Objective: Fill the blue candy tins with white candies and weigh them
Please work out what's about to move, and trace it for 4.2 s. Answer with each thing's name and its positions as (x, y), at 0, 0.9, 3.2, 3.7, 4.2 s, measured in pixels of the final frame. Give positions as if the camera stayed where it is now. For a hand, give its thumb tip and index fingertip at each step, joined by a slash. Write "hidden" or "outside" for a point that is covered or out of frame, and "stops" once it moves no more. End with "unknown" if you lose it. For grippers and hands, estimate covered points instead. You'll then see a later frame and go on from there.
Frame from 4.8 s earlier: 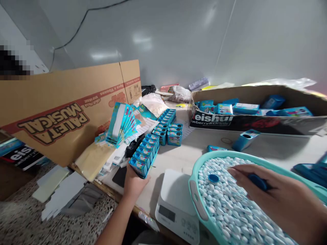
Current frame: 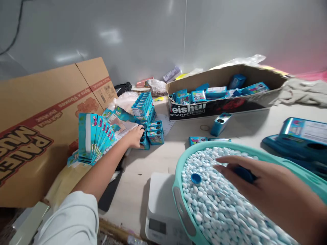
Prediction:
pair of blue candy tins: (144, 135) (133, 156) stops
blue candy tin: (145, 143) (137, 169) (154, 183) stops
dark blue plastic caps: (245, 174) (233, 175) hidden (246, 173) (249, 171)
left hand: (142, 147)/(146, 133) (130, 170)/(135, 162) (194, 205)/(197, 214) (199, 209)/(198, 209) (202, 204)/(198, 206)
right hand: (218, 162)/(214, 165) (213, 172)/(213, 173) unknown

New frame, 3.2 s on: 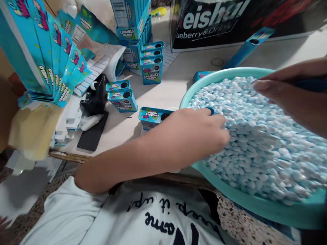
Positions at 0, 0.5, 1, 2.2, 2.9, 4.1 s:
blue candy tin: (154, 118) (154, 118) (154, 118) (164, 121) (165, 121) (157, 116)
dark blue plastic caps: hidden (322, 87) outside (314, 91) (324, 91) hidden
left hand: (204, 137)/(204, 145) (207, 141)/(205, 141) (212, 136)/(204, 139) (167, 114)/(174, 121) (180, 122)/(187, 114) (206, 141)/(205, 147)

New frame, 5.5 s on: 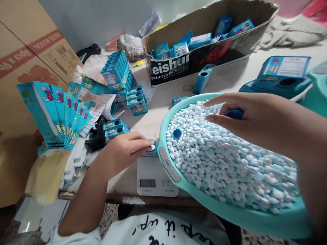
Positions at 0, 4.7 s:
left hand: (150, 145)/(154, 146) (177, 167)/(175, 172)

